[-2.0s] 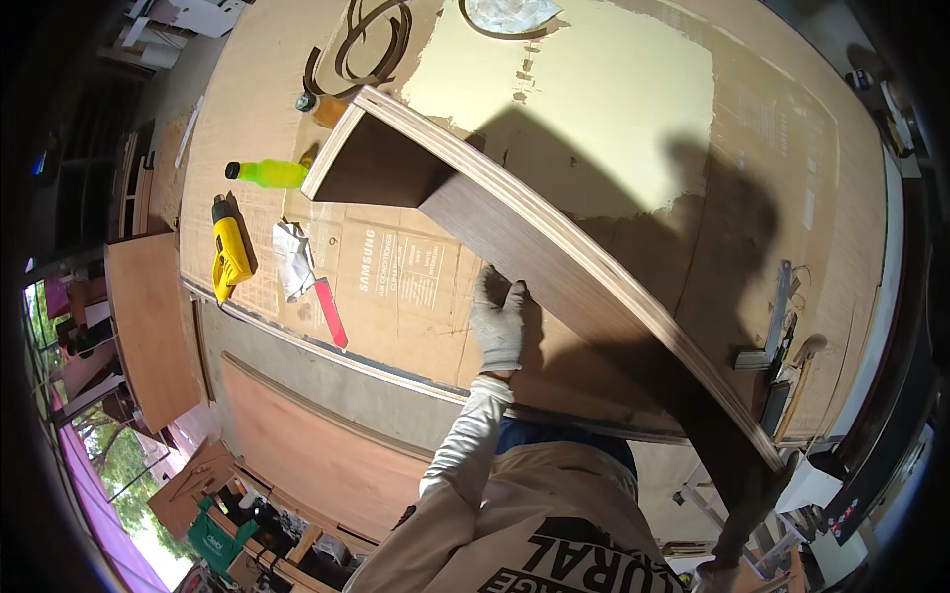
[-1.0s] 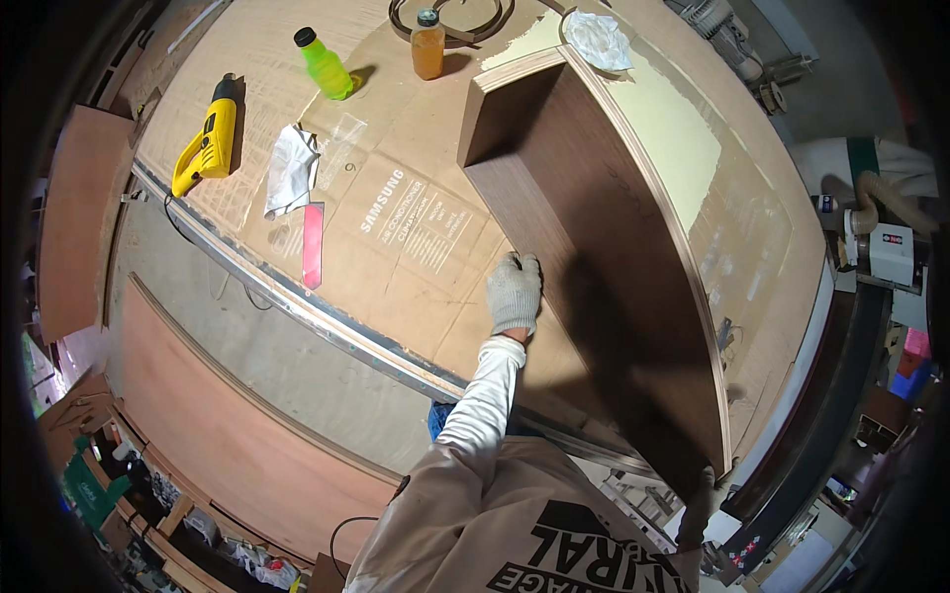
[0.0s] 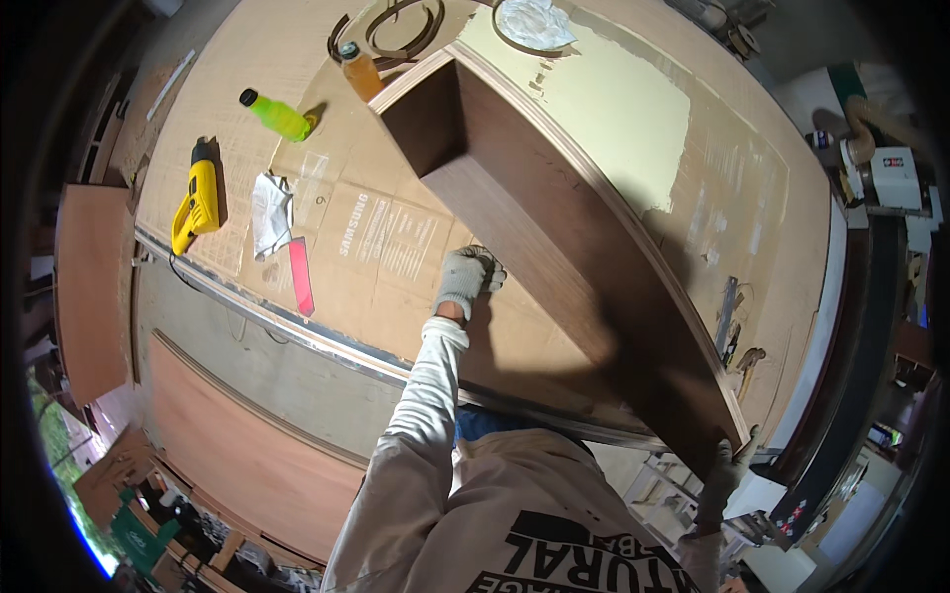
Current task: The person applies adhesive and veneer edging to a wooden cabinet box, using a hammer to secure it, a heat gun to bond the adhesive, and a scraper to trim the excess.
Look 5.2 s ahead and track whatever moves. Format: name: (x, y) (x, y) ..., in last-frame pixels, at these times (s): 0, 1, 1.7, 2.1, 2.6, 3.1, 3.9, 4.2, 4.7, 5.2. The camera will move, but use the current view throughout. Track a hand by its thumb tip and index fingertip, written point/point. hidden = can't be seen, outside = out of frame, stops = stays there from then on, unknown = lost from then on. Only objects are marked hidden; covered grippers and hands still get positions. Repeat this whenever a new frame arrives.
brown wooden cabinet box: (564, 245) (514, 261) (535, 263) (551, 247) (598, 229) (520, 268) (498, 246) (492, 247) (500, 248) (562, 262)
left hand: (491, 254)/(496, 257) (490, 269)/(489, 272) (494, 269)/(499, 274) (472, 253)/(475, 255) (485, 98)/(460, 77) (358, 207)/(344, 197) (378, 205)/(360, 201) (375, 208)/(363, 204) (374, 204)/(359, 199) (346, 194)/(331, 160)
right hand: (728, 445)/(757, 427) (721, 461)/(749, 447) (725, 454)/(747, 442) (738, 441)/(762, 421) (759, 385)/(766, 364) (746, 293)/(745, 284) (489, 341)/(474, 308) (473, 336)/(455, 306) (466, 337)/(451, 310) (467, 376)/(456, 368)

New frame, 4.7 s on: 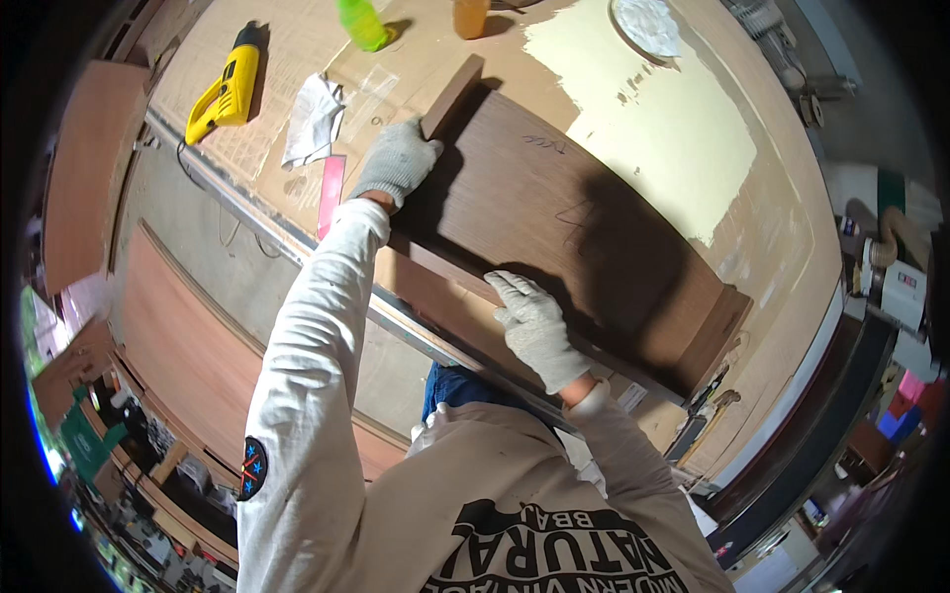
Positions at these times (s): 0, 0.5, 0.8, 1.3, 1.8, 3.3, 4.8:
brown wooden cabinet box: (557, 230) (599, 257) (565, 224) (610, 265) (590, 253) (525, 217) (530, 240)
black utility knife: (712, 381) (712, 381) (712, 381) (705, 375) hidden hidden (597, 340)
left hand: (434, 145)/(415, 135) (398, 125)/(394, 85) (380, 144)/(368, 106) (522, 310)/(499, 277) (506, 309)/(512, 269) (433, 292)/(451, 268) (490, 321)/(500, 303)
right hand: (498, 309)/(490, 278) (496, 351)/(486, 340) (654, 388)/(673, 377) (707, 395)/(712, 390) (702, 366)/(713, 357) (551, 343)/(553, 322) (598, 368)/(615, 329)

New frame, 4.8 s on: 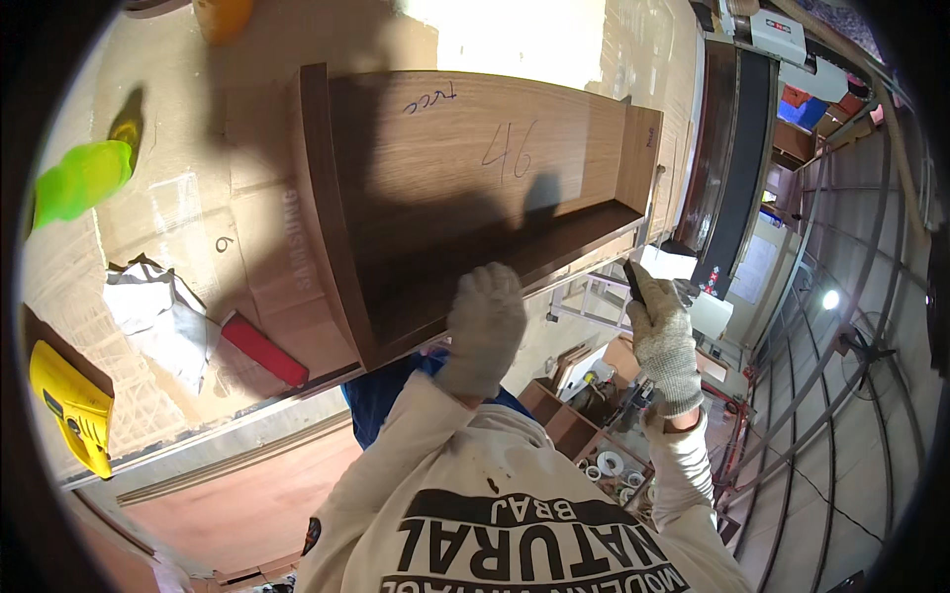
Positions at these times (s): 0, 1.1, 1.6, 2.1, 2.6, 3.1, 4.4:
brown wooden cabinet box: (475, 200) (463, 188) (460, 185) (464, 192) (473, 202) (466, 186) (520, 182)
black utility knife: (638, 294) hidden hidden hidden (624, 301) (581, 296) (593, 356)
left hand: (505, 304)/(497, 281) (452, 341)/(452, 302) (444, 334)/(450, 302) (438, 333)/(449, 312) (503, 306)/(504, 275) (459, 315)/(458, 294) (337, 271)/(294, 255)
right hand: (636, 301)/(630, 261) (535, 299)/(508, 275) (547, 295)/(529, 265) (522, 316)/(502, 280) (621, 313)/(618, 278) (568, 267)/(554, 236) (556, 339)/(531, 318)

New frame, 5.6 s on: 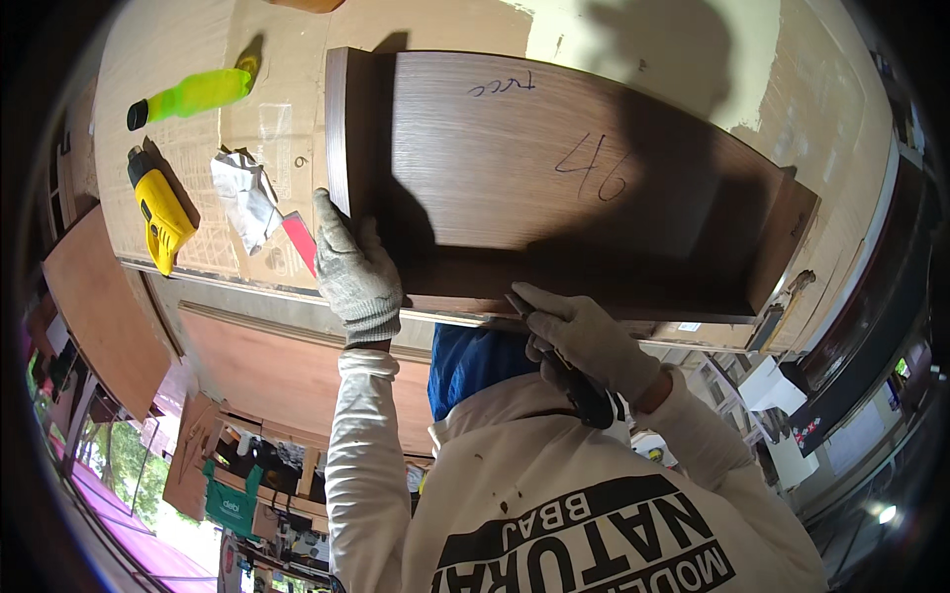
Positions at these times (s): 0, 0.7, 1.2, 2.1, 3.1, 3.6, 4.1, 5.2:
brown wooden cabinet box: (564, 185) (572, 200) (572, 197) (594, 191) (651, 200) (705, 257) (712, 247) (607, 152)
black utility knife: (561, 365) (559, 358) (530, 363) (623, 410) (604, 412) (640, 402) (730, 316) (752, 315)
left hand: (366, 221)/(319, 192) (364, 218)/(314, 191) (362, 219)/(315, 190) (534, 278)/(525, 250) (545, 254)/(545, 234) (729, 287)/(726, 266) (710, 291)/(706, 267) (406, 145)/(326, 115)
right hand: (534, 319)/(519, 292) (545, 310)/(530, 287) (510, 314)/(489, 295) (632, 413)/(630, 381) (624, 433)/(638, 407) (674, 411)/(683, 384) (740, 337)/(747, 321) (784, 299)/(785, 283)

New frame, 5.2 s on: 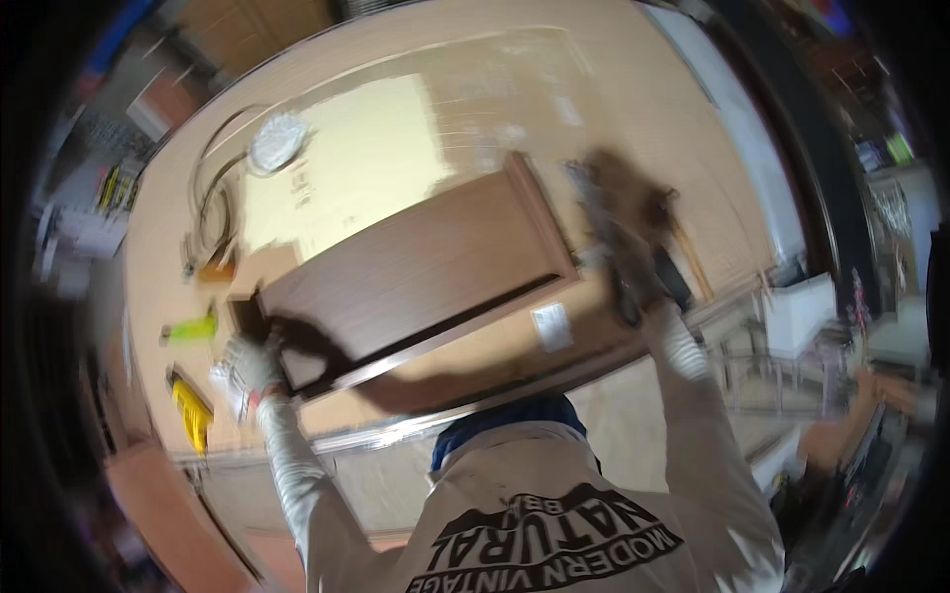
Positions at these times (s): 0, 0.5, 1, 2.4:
brown wooden cabinet box: (404, 279) (415, 282) (384, 250) (337, 267)
left hand: (279, 337)/(241, 334) (253, 341)/(248, 335) (229, 318)/(227, 314) (230, 324)/(228, 316)
right hand: (610, 238)/(604, 227) (505, 195)/(525, 191) (552, 173)/(566, 170) (587, 211)/(604, 226)

